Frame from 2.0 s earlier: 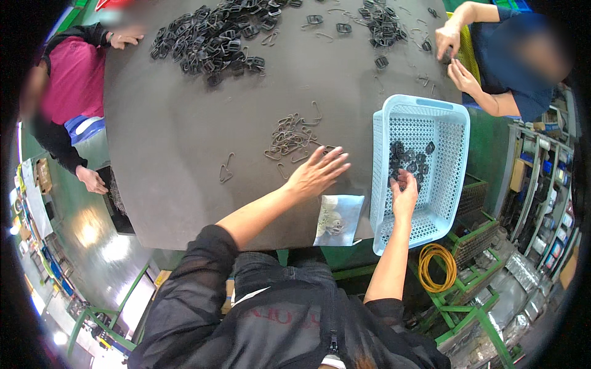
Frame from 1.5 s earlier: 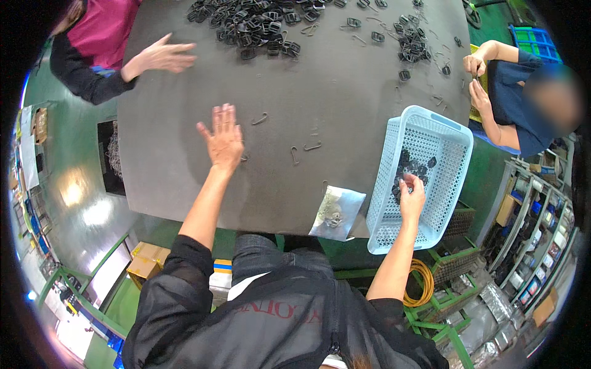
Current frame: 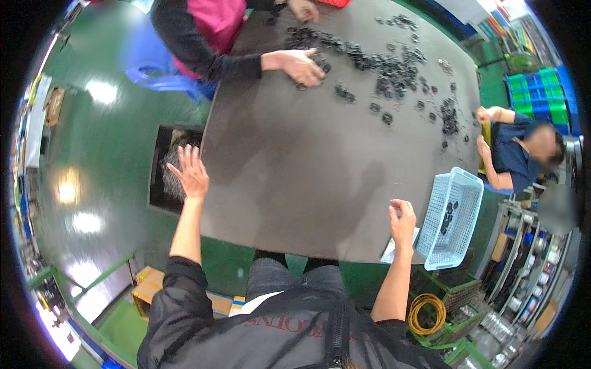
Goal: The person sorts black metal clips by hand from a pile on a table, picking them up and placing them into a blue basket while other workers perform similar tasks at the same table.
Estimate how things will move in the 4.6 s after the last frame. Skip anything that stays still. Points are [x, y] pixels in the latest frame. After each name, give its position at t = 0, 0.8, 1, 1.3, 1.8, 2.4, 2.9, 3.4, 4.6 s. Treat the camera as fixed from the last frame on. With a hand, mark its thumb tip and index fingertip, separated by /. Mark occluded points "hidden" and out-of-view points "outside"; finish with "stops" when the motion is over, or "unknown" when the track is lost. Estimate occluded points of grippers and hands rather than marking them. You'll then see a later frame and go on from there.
tangled pile of black clips: hidden [359, 67] [356, 77] [371, 121] [373, 144] [369, 143] [379, 157] stops
left hand: [200, 163]/[196, 148] [350, 147]/[352, 130] [351, 148]/[353, 131] [350, 142]/[348, 125] [361, 157]/[354, 155] [338, 179]/[336, 181] [329, 155]/[326, 150] [347, 161]/[350, 153] [330, 195]/[330, 190]
right hand: [391, 208]/[393, 202] [357, 72]/[362, 54] [358, 80]/[360, 72] [368, 133]/[371, 130] [371, 189]/[373, 182] [368, 147]/[376, 140] [381, 152]/[383, 150] [390, 167]/[391, 164] [343, 198]/[340, 181]

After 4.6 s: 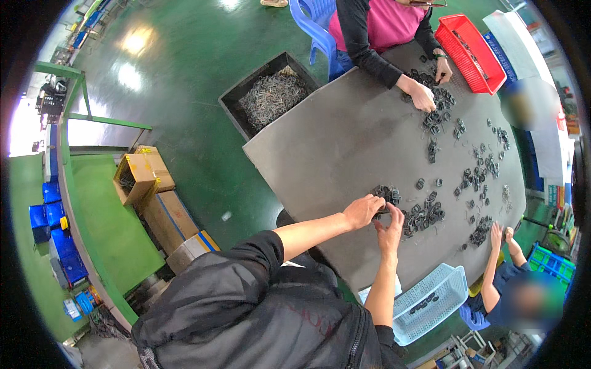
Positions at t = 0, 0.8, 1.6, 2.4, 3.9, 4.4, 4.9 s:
handful of black clips: hidden hidden hidden hidden [404, 186] [414, 214] hidden
handful of black clips: hidden hidden hidden hidden [385, 209] [407, 255] [441, 304]
left hand: [377, 210]/[380, 206] [370, 196]/[374, 192] [411, 191]/[416, 183] [394, 213]/[397, 205] [407, 185]/[401, 184] [425, 214]/[421, 218] [430, 264]/[445, 256]
right hand: [381, 221]/[390, 207] [392, 237]/[397, 234] [434, 182]/[436, 184] [434, 201]/[436, 198] [379, 210]/[388, 212] [414, 252]/[414, 250] [439, 301]/[448, 303]

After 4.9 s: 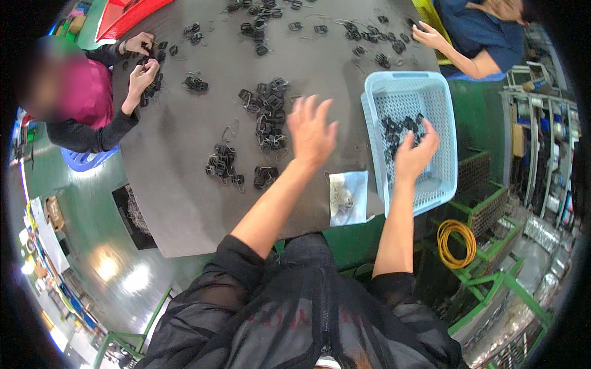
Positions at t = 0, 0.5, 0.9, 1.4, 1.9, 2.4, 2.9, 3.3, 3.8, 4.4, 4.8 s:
tangled pile of black clips: [268, 113] [256, 106] [229, 114] stops
handful of black clips: hidden hidden [296, 102] [290, 99] [322, 101] [315, 99] [319, 106] [318, 119] [301, 114] [283, 110] [311, 112]
handful of black clips: hidden hidden [252, 102] [231, 115] [239, 116] [248, 117] [264, 119] [242, 127] [235, 129] [225, 128] [230, 132]
left hand: [335, 127]/[331, 102] [237, 125]/[233, 122] [253, 97]/[246, 94] [231, 108]/[235, 105] [245, 100]/[246, 104] [248, 109]/[246, 109] [268, 118]/[263, 115] [249, 118]/[246, 128] [239, 121]/[243, 130] [234, 125]/[227, 119] [237, 129]/[237, 127]
right hand: [406, 133]/[419, 121] [267, 98]/[269, 87] [292, 97]/[293, 95] [287, 101]/[293, 93] [311, 102]/[316, 105] [312, 100]/[322, 96] [319, 104]/[328, 107] [323, 117]/[328, 118] [299, 115]/[306, 110] [282, 109]/[293, 107] [298, 110]/[301, 107]

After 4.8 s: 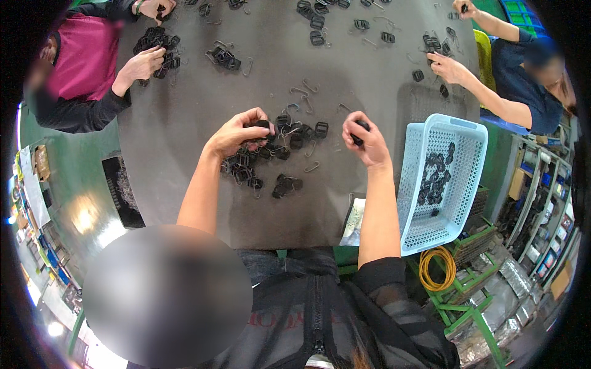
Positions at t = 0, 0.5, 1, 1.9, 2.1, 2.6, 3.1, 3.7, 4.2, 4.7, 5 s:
handful of black clips: [359, 132] [343, 146] [321, 132] hidden hidden hidden hidden hidden hidden hidden hidden
handful of black clips: [260, 130] hidden hidden [444, 187] hidden hidden hidden hidden hidden hidden hidden
handful of black clips: hidden hidden hidden hidden hidden [294, 127] [331, 133] [317, 146] [303, 143] [291, 134] [284, 137]
handful of black clips: hidden hidden hidden hidden hidden hidden [252, 127] [244, 130] [239, 145] [234, 160] [218, 150]
left hand: [270, 129]/[268, 125] [295, 142]/[288, 134] [293, 149]/[290, 133] [445, 191]/[442, 177] [394, 155]/[392, 139] [273, 124]/[266, 112] [248, 118]/[251, 113] [233, 126]/[236, 123] [281, 151]/[278, 134] [239, 153]/[244, 152] [215, 146]/[219, 145]
right hand: [346, 126]/[348, 123] [335, 138]/[335, 135] [319, 133]/[327, 127] [452, 206]/[460, 207] [427, 182]/[435, 179] [295, 133]/[302, 124] [335, 135]/[338, 127] [321, 130]/[317, 128] [303, 137]/[308, 139] [276, 117]/[276, 114] [306, 114]/[315, 103]

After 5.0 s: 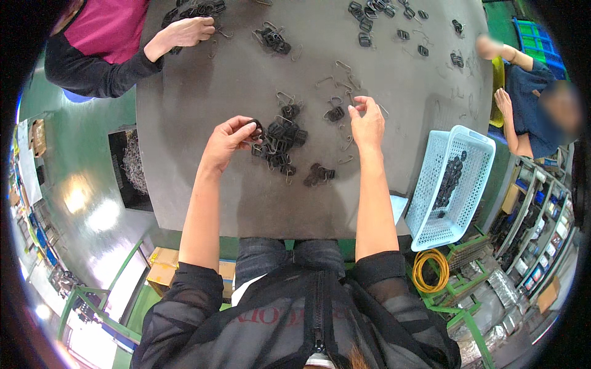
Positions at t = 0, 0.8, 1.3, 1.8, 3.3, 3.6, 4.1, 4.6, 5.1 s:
small cluster of hooked black clips: [319, 174] [319, 174] [319, 174] [319, 174] [319, 174] [319, 174] [315, 168] [328, 149] hidden
handful of black clips: [322, 127] [302, 133] [335, 164] [275, 156] [359, 165] hidden hidden hidden hidden
handful of black clips: [255, 131] [252, 136] [246, 146] [242, 152] [295, 155] hidden hidden hidden hidden
left hand: [254, 127]/[255, 127] [253, 132]/[255, 127] [245, 135]/[247, 135] [233, 139]/[239, 137] [302, 149]/[301, 143] [437, 198]/[438, 182] [306, 176]/[302, 169] [311, 157]/[307, 153] [314, 145]/[304, 131]
right hand: [346, 108]/[355, 99] [299, 140]/[305, 123] [324, 148]/[322, 150] [257, 165]/[254, 139] [364, 150]/[359, 152] [464, 187]/[465, 188] [325, 167]/[328, 156] [341, 150]/[342, 149] [365, 150]/[370, 151]

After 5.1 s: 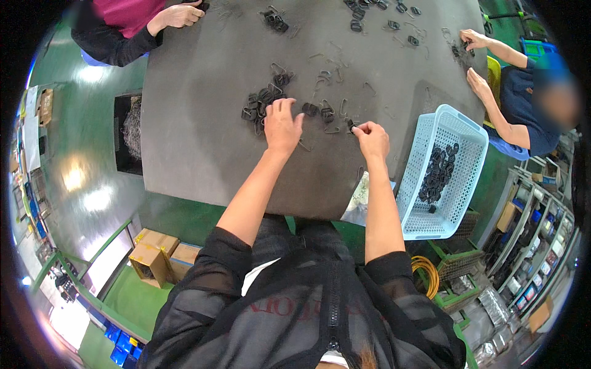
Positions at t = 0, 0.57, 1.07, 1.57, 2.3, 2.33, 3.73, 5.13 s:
handful of black clips: [352, 126] [362, 133] [328, 124] [329, 112] [314, 112] [321, 111] hidden [415, 177]
handful of black clips: hidden [301, 127] [264, 101] [268, 88] [245, 89] [242, 90] [239, 81] [387, 152]
left hand: [302, 118]/[293, 103] [299, 119]/[298, 117] [268, 88]/[267, 90] [270, 88]/[265, 86] [235, 90]/[233, 92] [235, 92]/[233, 94] [244, 85]/[245, 80] [391, 147]/[388, 144]
right hand: [352, 128]/[357, 131] [361, 122]/[360, 122] [335, 121]/[338, 120] [335, 107]/[339, 101] [321, 110]/[323, 106] [321, 111]/[323, 107] [266, 101]/[275, 89] [411, 161]/[412, 163]

